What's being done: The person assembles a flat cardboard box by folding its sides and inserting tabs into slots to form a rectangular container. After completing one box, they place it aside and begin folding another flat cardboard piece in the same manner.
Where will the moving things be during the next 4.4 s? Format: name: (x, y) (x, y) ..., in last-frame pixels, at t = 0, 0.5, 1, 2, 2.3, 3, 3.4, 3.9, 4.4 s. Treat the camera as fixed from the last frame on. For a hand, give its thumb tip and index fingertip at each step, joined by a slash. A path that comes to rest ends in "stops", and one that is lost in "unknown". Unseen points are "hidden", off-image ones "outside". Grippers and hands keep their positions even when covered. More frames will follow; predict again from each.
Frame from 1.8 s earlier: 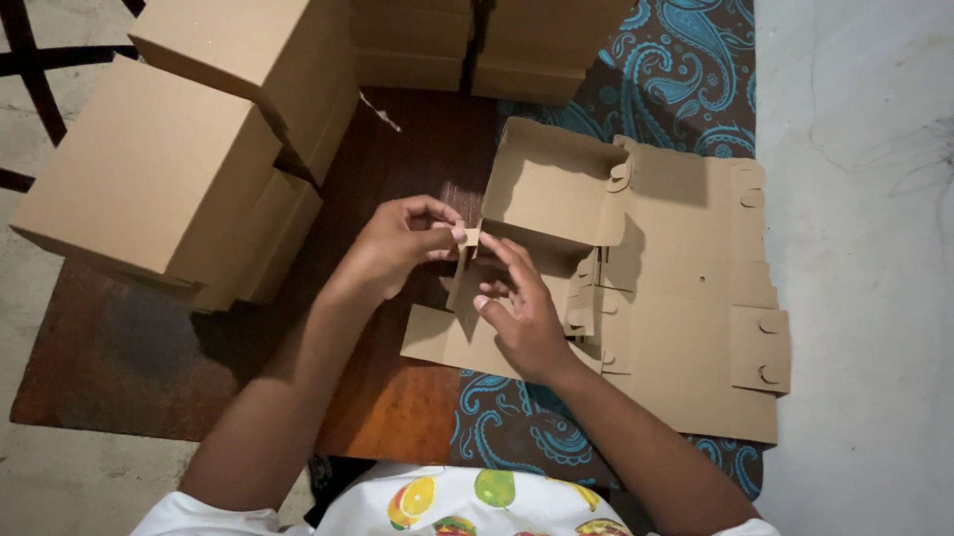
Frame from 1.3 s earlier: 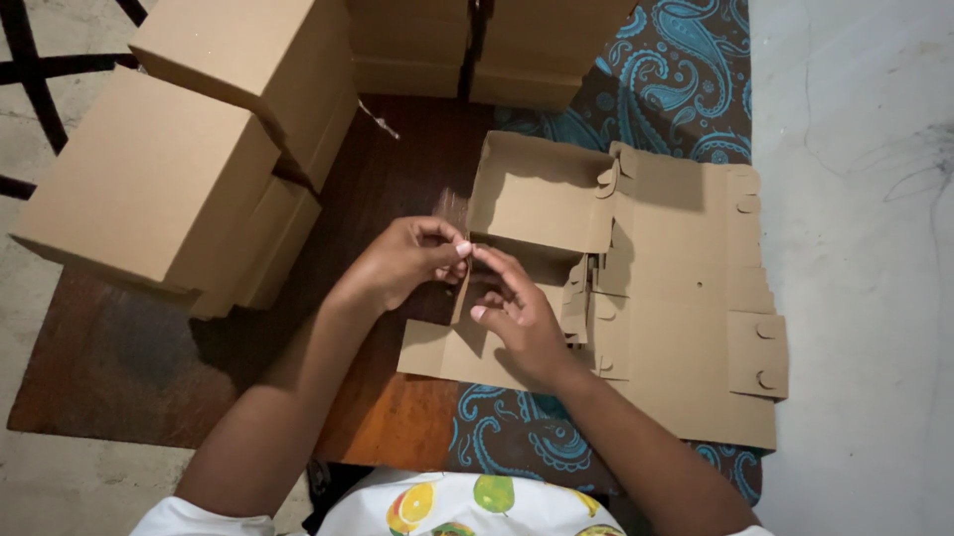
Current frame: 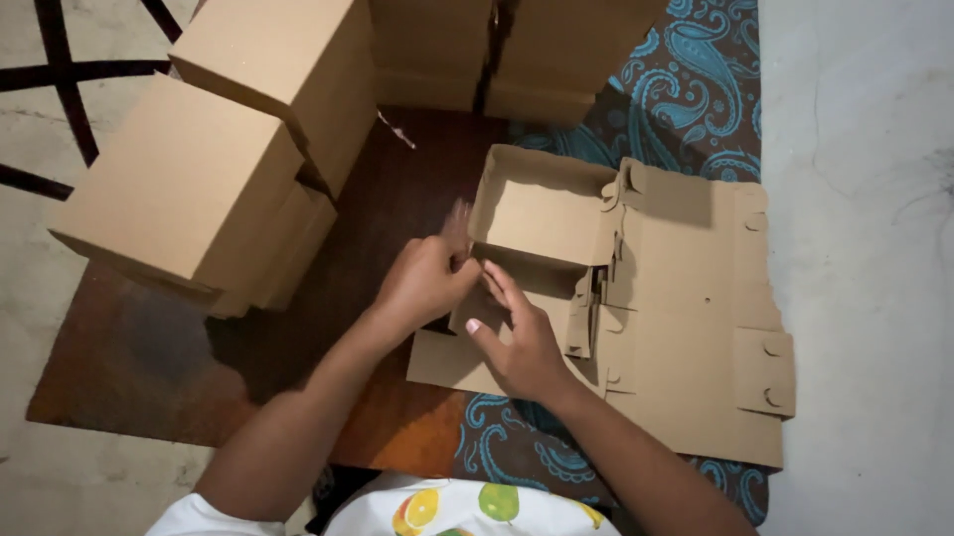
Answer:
brown cardboard box with hinged lid: (534, 265) (517, 251) (516, 248) (521, 248) (532, 244) stops
left hand: (472, 271)/(451, 289) (461, 234)/(441, 257) (573, 404)/(545, 356) (568, 346)/(551, 360) (572, 318)/(562, 327) (569, 301)/(561, 312) (573, 307)/(566, 309) (576, 311)/(570, 300) (584, 315)/(578, 304)
right hand: (470, 323)/(487, 260) (596, 334)/(584, 298) (571, 337)/(597, 285) (576, 314)/(582, 268) (581, 316)/(580, 274) (585, 313)/(577, 295) (575, 320)/(573, 300) (576, 320)/(573, 298) (586, 311)/(588, 291)

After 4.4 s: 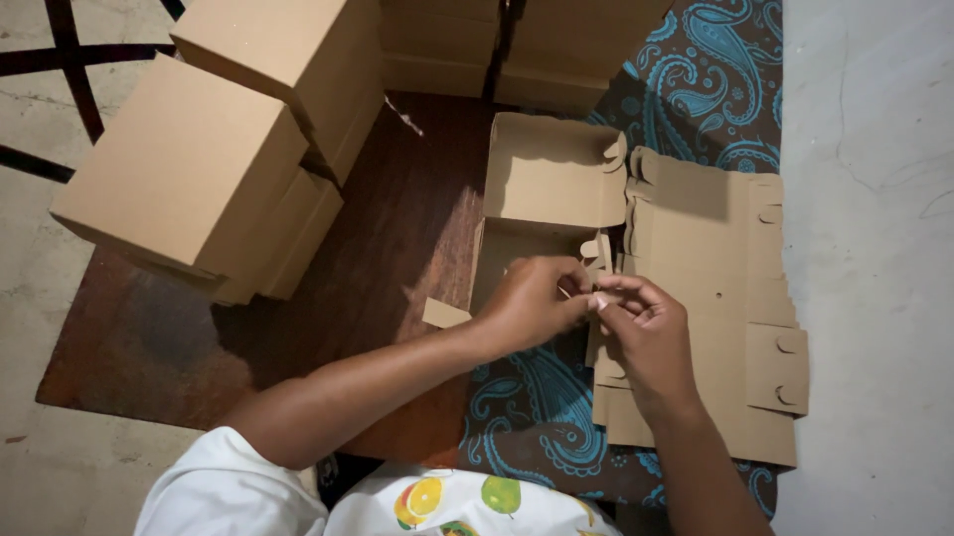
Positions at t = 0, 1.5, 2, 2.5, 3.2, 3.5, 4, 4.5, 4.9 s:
right hand: (596, 303)/(599, 283) (593, 310)/(604, 279) (615, 303)/(624, 261) (608, 305)/(615, 275) (605, 303)/(610, 278) (606, 304)/(609, 283) (602, 317)/(612, 283) (589, 317)/(598, 298) (580, 321)/(587, 307)

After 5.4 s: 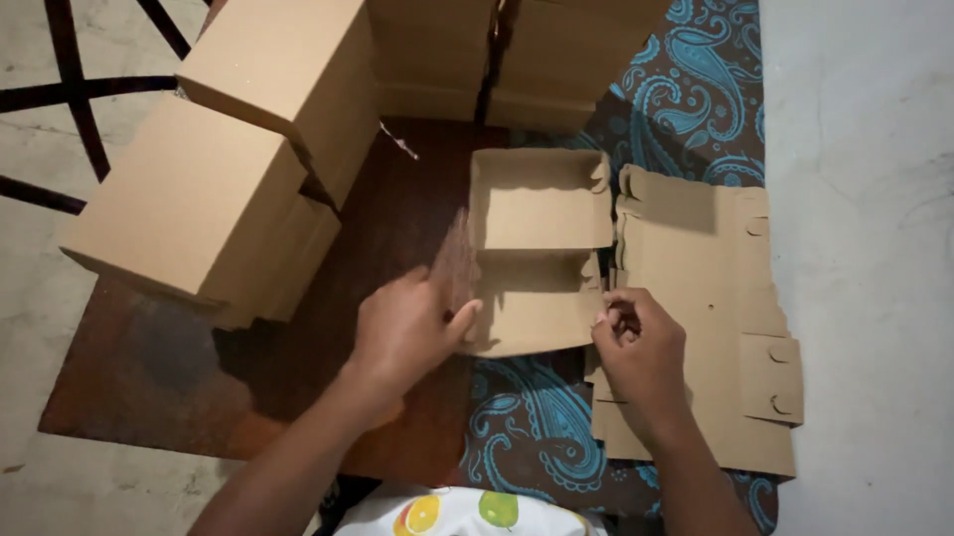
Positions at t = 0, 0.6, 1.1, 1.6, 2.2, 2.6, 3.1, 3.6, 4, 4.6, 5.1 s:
brown cardboard box with hinged lid: (538, 253) (533, 272) (532, 276) (542, 265) (554, 266) stops
left hand: (470, 313)/(436, 311) (458, 326)/(436, 343) (452, 316)/(444, 338) (468, 312)/(467, 316) (472, 319)/(471, 322) (474, 318)/(473, 319) (478, 325)/(477, 327) (477, 326)/(472, 333) (478, 326)/(477, 332) (469, 315)/(467, 314) (473, 324)/(471, 323)
right hand: (601, 322)/(603, 302) (481, 369)/(480, 384) (492, 372)/(499, 383) (487, 339)/(492, 322) (495, 331)/(488, 312) (493, 324)/(481, 309) (496, 349)/(481, 326) (498, 340)/(485, 324) (496, 340)/(490, 328) (490, 338)/(494, 315) (489, 339)/(487, 313)

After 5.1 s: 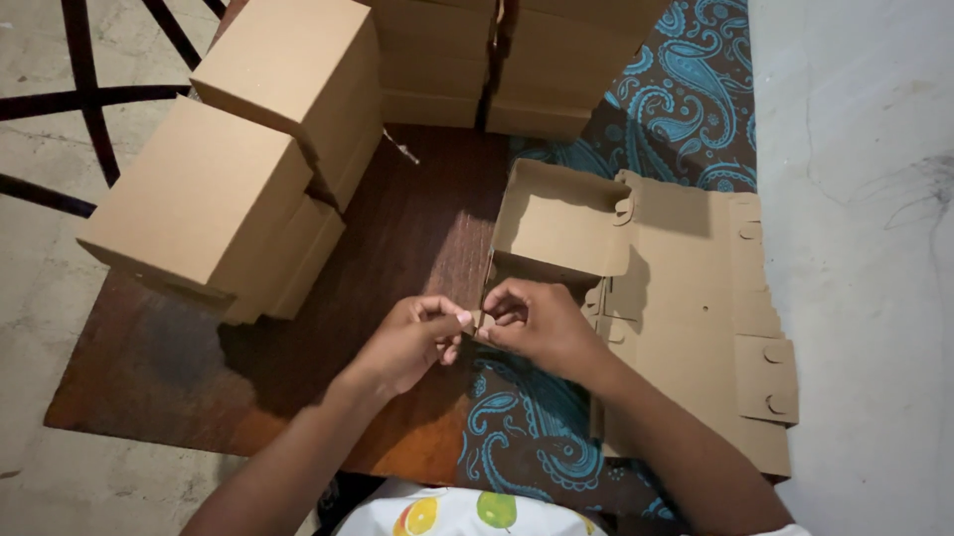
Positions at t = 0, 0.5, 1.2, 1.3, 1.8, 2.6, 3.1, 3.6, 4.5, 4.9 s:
brown cardboard box with hinged lid: (553, 265) (551, 264) (534, 259) (543, 262) (553, 248) (547, 286) (540, 284) (537, 287) (541, 297) (379, 113)
left hand: (470, 323)/(468, 322) (478, 329)/(469, 327) (468, 325)/(454, 347) (476, 315)/(455, 338) (486, 235)/(493, 173) (488, 356)/(519, 258) (485, 334)/(516, 263) (497, 336)/(515, 269) (487, 355)/(516, 268) (315, 242)/(268, 51)
right hand: (485, 337)/(484, 312) (483, 330)/(478, 306) (608, 236)/(610, 215) (616, 220)/(641, 187) (608, 246)/(614, 182) (607, 306)/(588, 271) (604, 323)/(579, 291) (597, 334)/(577, 297) (598, 336)/(604, 277) (694, 284)/(692, 256)

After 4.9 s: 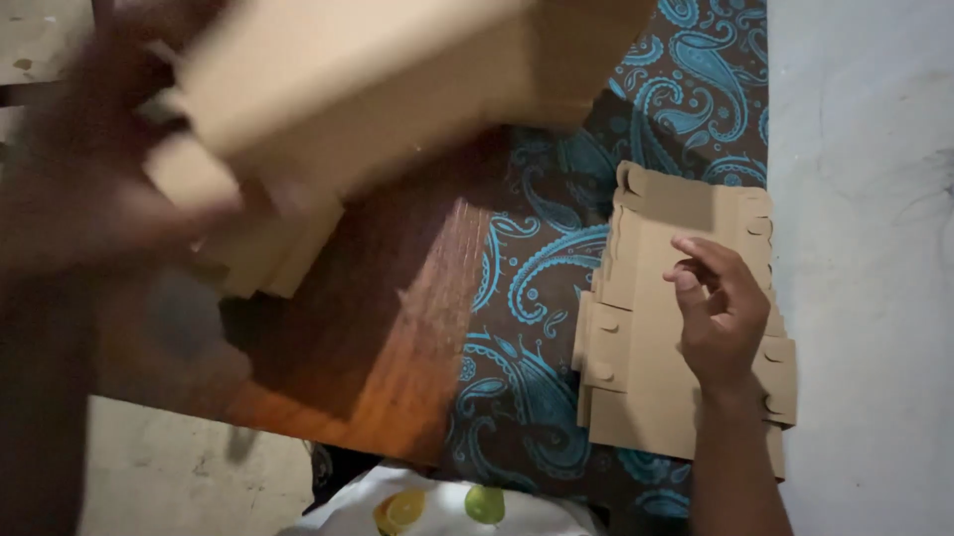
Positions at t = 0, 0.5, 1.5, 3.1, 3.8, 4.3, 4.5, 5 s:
brown cardboard box with hinged lid: (350, 82) (267, 21) (301, 27) hidden hidden hidden hidden hidden
flat die-cut cardboard box blank: (686, 317) (686, 317) (686, 317) (692, 313) (921, 380) (802, 350) (737, 333) (661, 324)
left hand: (288, 206)/(241, 18) (274, 41)/(228, 26) (368, 109)/(280, 51) (586, 265)/(609, 233) (583, 268)/(613, 244) (585, 256)/(615, 222) (560, 212)/(583, 201) (565, 321)/(584, 252)
right hand: (683, 272)/(683, 245) (690, 266)/(681, 252) (705, 259)/(698, 247) (675, 260)/(677, 242) outside unknown

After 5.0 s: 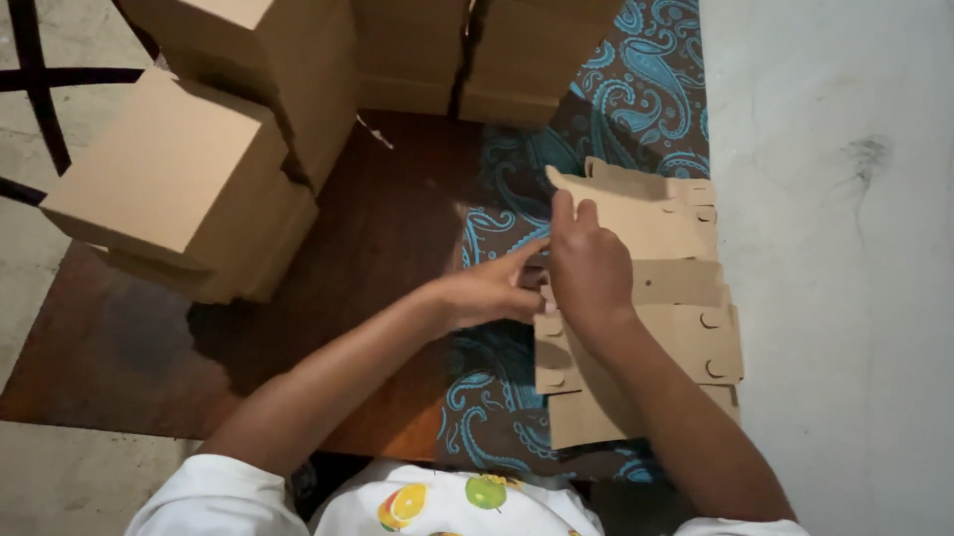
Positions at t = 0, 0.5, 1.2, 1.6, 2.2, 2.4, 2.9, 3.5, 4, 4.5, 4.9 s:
flat die-cut cardboard box blank: (638, 301) (648, 299) (596, 280) (539, 273) (492, 288) (489, 287) (493, 282) (493, 283) (495, 285) (498, 280) (500, 275)
left hand: (551, 304)/(561, 239) (594, 281)/(591, 274) (534, 228)/(545, 233) (473, 215)/(475, 214) (440, 226)/(419, 214) (450, 189)/(429, 207) (449, 189)/(441, 172) (467, 192)/(465, 164) stops
right hand: (575, 232)/(566, 200) (607, 236)/(619, 200) (682, 352)/(673, 318) (657, 368)/(670, 314) (591, 234)/(600, 203) (566, 196)/(577, 177) (567, 198)/(579, 165) (555, 200)/(564, 168) (564, 194)/(570, 168) stops

